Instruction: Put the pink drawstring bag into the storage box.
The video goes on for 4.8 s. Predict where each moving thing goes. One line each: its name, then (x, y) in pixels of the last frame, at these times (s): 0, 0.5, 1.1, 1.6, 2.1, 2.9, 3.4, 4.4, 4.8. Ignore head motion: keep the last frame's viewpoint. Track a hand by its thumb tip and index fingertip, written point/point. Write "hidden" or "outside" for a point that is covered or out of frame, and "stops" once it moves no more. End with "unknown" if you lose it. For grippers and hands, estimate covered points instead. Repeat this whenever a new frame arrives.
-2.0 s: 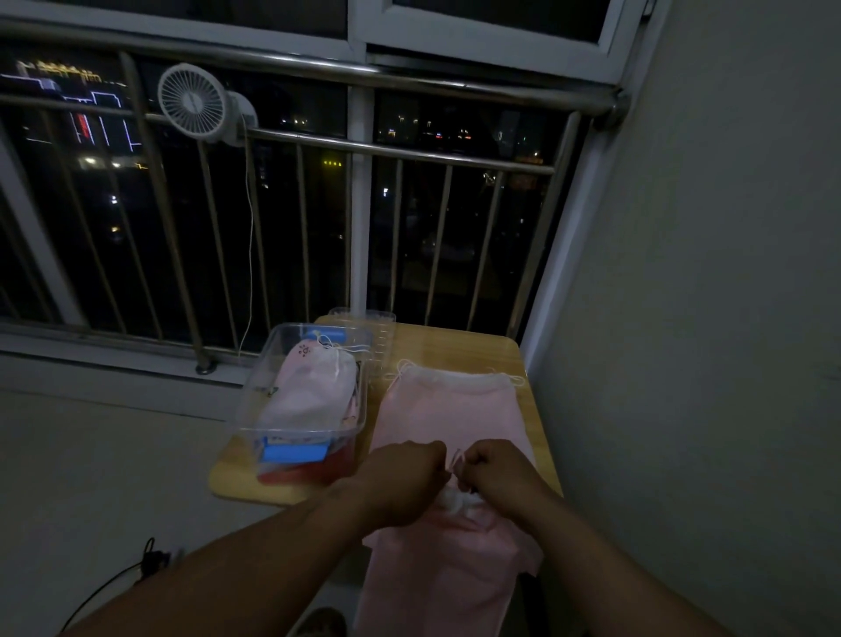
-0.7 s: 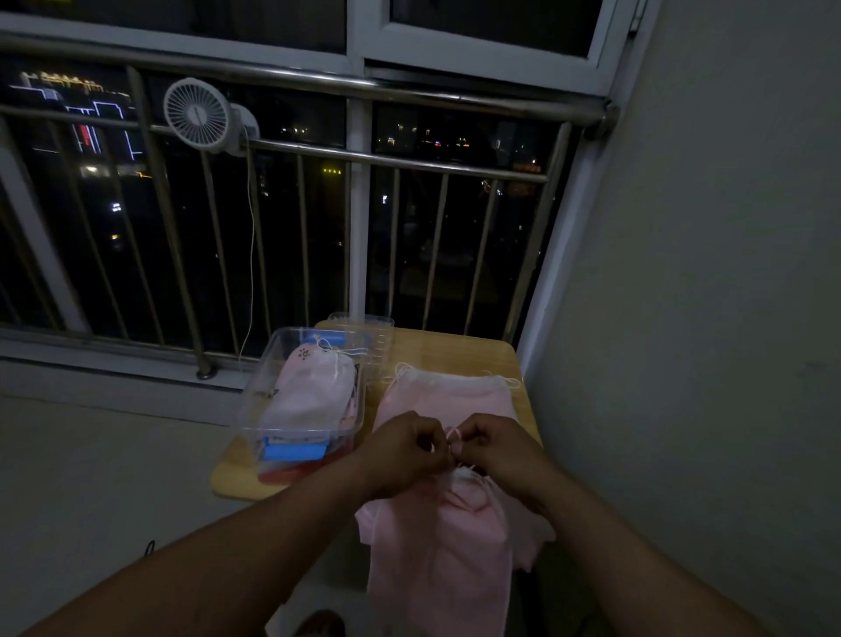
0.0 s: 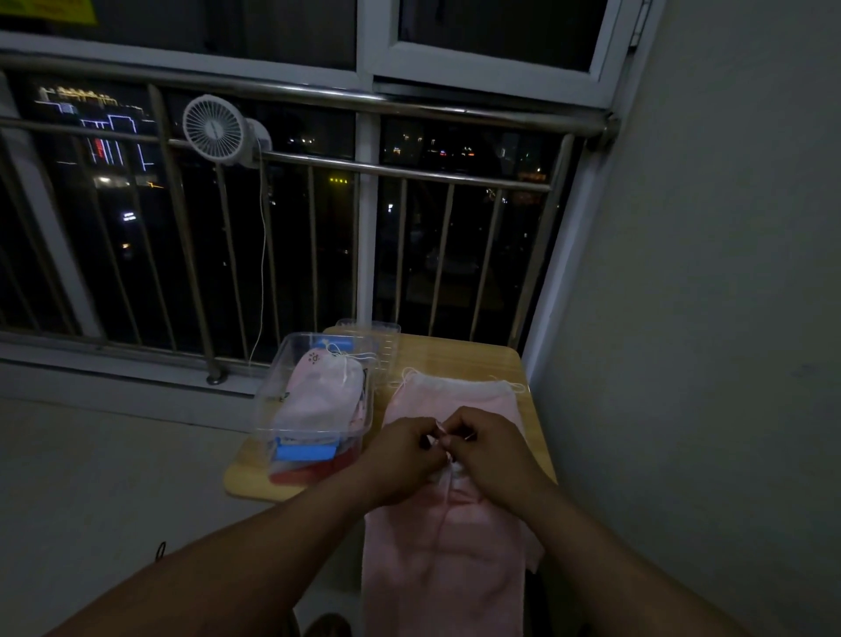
pink drawstring bag: (444, 558) (459, 551) (472, 538) (463, 523) (459, 505) (345, 403) (329, 367) (326, 406) (328, 391)
left hand: (445, 444)/(447, 446) (448, 438)/(436, 454) (434, 439)/(429, 460) (441, 421)/(445, 439) (446, 413)/(456, 421) (304, 368)/(290, 339) (328, 382)/(323, 344) (312, 426)/(325, 369) (318, 416)/(318, 364)
right hand: (443, 436)/(440, 439) (453, 432)/(450, 438) (484, 426)/(480, 436) (492, 409)/(483, 419) (468, 424)/(468, 414) (386, 355)/(393, 333) (313, 386)/(322, 350) (340, 423)/(314, 374) (328, 396)/(325, 362)

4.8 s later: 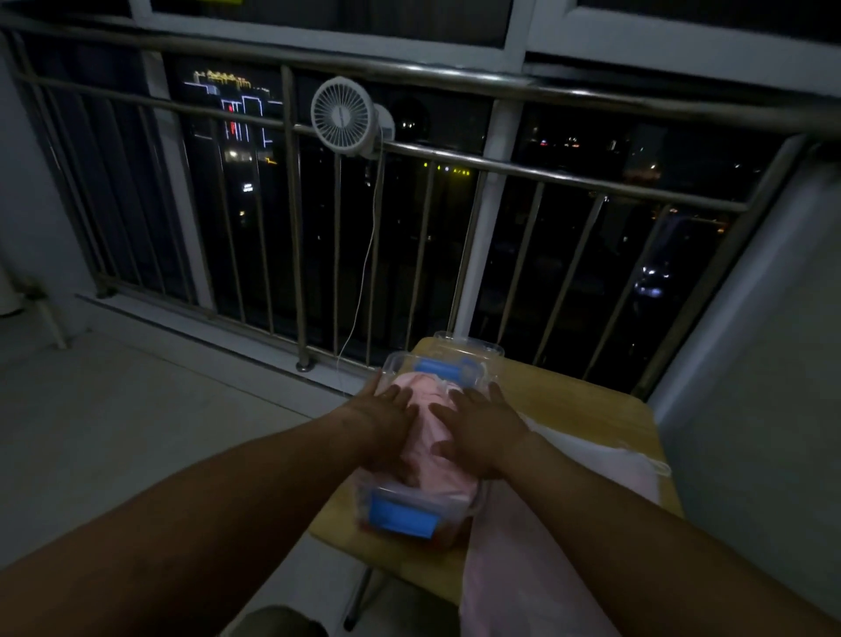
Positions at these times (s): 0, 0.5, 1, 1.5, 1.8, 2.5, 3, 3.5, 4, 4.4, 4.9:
translucent white drawstring bag: (545, 552) (545, 552) (545, 552) (562, 566) (560, 562) (570, 569) (592, 576) (589, 602) (555, 635) outside outside
left hand: (418, 469)/(421, 399) (521, 495)/(530, 444) (573, 534)/(576, 492) (542, 476)/(524, 450) (536, 449)/(521, 431) (560, 440)/(551, 454) (582, 434)/(593, 443) (551, 441)/(567, 444) (505, 468)/(510, 477) (531, 468)/(534, 498) (665, 444)/(661, 481)
right hand: (430, 445)/(429, 398) (589, 517)/(586, 466) (697, 577)/(698, 544) (661, 514)/(655, 486) (654, 489)/(654, 487) (658, 476)/(645, 479) (702, 471)/(682, 462) (742, 504)/(743, 517) (747, 537)/(782, 562) (770, 537)/(764, 562) (708, 430)/(669, 422)

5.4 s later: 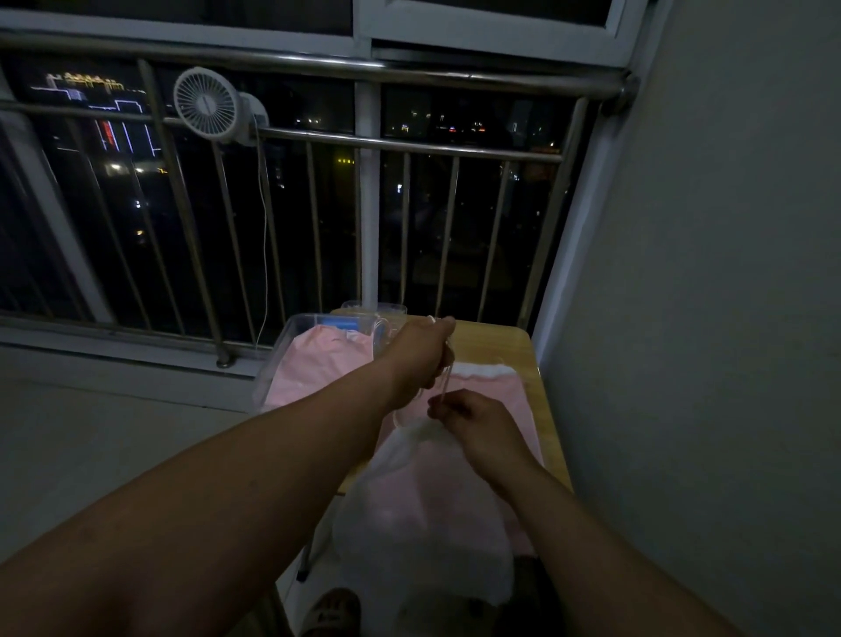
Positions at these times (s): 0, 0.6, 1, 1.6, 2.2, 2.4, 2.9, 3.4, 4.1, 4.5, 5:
translucent white drawstring bag: (423, 519) (433, 513) (440, 521) (389, 535) (437, 542) (435, 547) (431, 540) (432, 538) (460, 549) (465, 543) (464, 538)
left hand: (450, 320)/(457, 345) (380, 338)/(395, 352) (425, 325)/(440, 328) (474, 326)/(476, 330) (453, 425)/(454, 418) (452, 424)/(450, 434) (458, 427)/(455, 434) (453, 428)/(445, 438) (454, 434)/(448, 447) (441, 420)/(437, 434) (430, 454)/(425, 454)
right hand: (439, 399)/(427, 400) (488, 395)/(475, 403) (458, 397)/(450, 411) (427, 433)/(413, 441) (461, 423)/(454, 440) (466, 428)/(461, 447) (458, 415)/(451, 421) (453, 413)/(448, 417) (459, 426)/(453, 428) (467, 404)/(461, 417) (480, 410)/(470, 423)

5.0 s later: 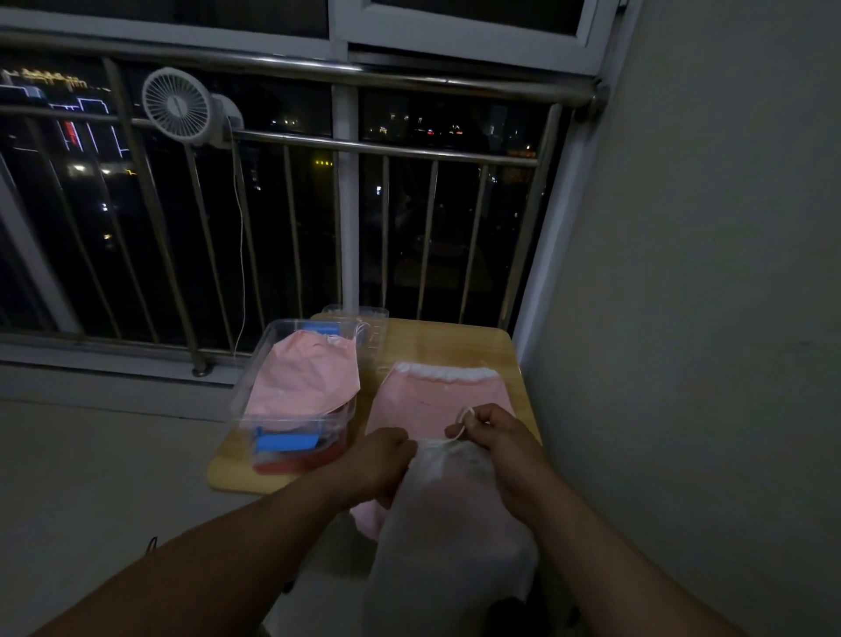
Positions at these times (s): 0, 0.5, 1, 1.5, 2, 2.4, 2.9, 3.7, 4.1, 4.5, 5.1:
translucent white drawstring bag: (451, 541) (451, 522) (453, 490) (453, 431) (465, 384) (446, 386) (443, 384) (345, 367) (336, 390) (335, 401) (326, 391)
left hand: (416, 458)/(411, 458) (409, 445)/(407, 445) (427, 411)/(431, 421) (441, 370)/(431, 373) (422, 363)/(427, 359) (394, 353)/(400, 357) (402, 326)/(395, 344) (299, 346)/(280, 319) (318, 376)/(300, 327) (303, 361)/(291, 339) (307, 407)/(304, 373)
right hand: (465, 413)/(455, 425) (486, 395)/(474, 399) (479, 355)/(472, 371) (496, 391)/(491, 394) (516, 376)/(507, 367) (532, 347)/(501, 360) (499, 348)/(494, 349) (390, 304)/(385, 304) (316, 305)/(318, 288) (302, 348)/(302, 337) (293, 362)/(310, 359)

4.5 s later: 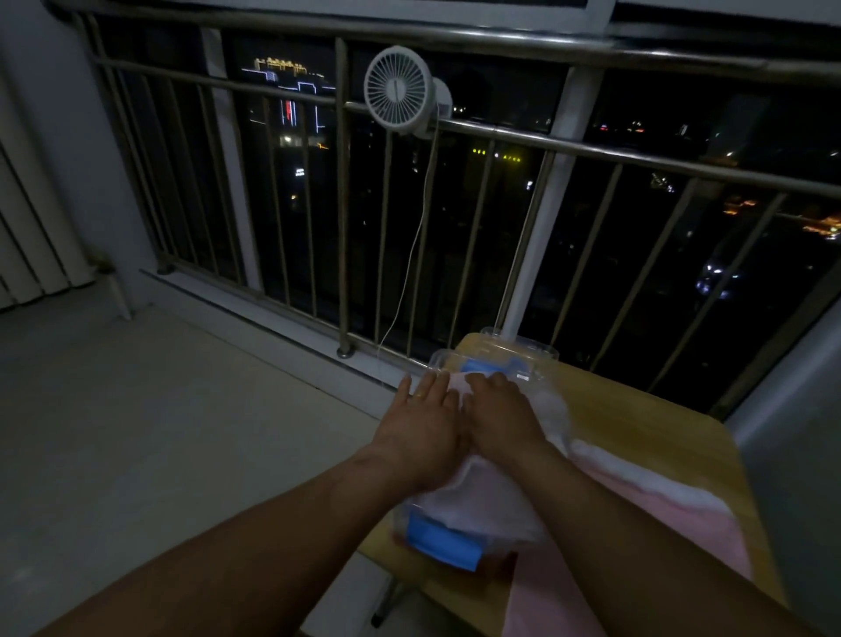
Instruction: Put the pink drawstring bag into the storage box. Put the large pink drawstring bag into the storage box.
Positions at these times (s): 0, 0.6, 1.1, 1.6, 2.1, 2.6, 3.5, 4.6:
translucent white drawstring bag: (493, 479) (481, 456) (468, 451) (487, 452) (479, 451) stops
large pink drawstring bag with white trim: (644, 532) (644, 532) (644, 532) (644, 532) (644, 532) (638, 625) outside outside
left hand: (472, 427)/(459, 387) (462, 482)/(461, 428) (463, 498)/(455, 438) (515, 450)/(505, 405) (634, 560)/(608, 522) (576, 498)/(553, 464) (643, 520)/(633, 519) (563, 517)/(564, 544)
right hand: (467, 399)/(467, 382) (453, 413)/(469, 408) (462, 414)/(472, 409) (542, 391)/(530, 391) (744, 611)/(726, 595) (721, 543)/(718, 542) outside/(821, 581) outside

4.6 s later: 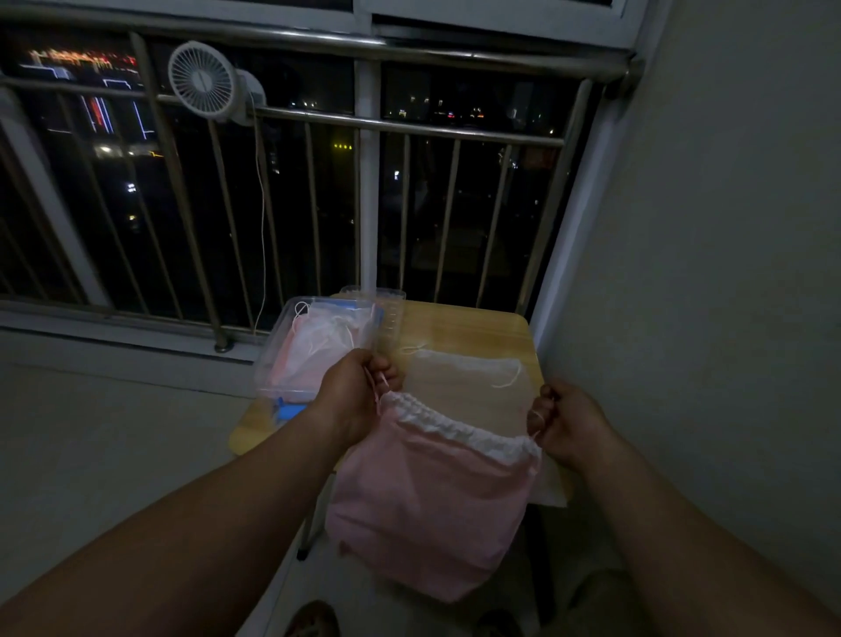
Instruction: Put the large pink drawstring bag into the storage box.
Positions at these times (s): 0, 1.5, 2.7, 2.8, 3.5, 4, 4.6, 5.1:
large pink drawstring bag with white trim: (431, 496) (403, 574) (425, 543) (407, 545) (421, 534) (433, 511) (436, 517) (444, 577)
left hand: (377, 360)/(373, 369) (415, 380)/(414, 405) (433, 319)/(439, 322) (428, 320)/(436, 320) (439, 420)/(421, 445) (425, 418)/(444, 427) (433, 392)/(436, 422) (448, 419)/(447, 453)
right hand: (546, 384)/(552, 398) (482, 332)/(491, 364) (427, 439)/(408, 449) (421, 443)/(404, 453) (436, 420)/(432, 442) (471, 391)/(461, 413) (479, 388)/(466, 408) (464, 426)/(458, 453)

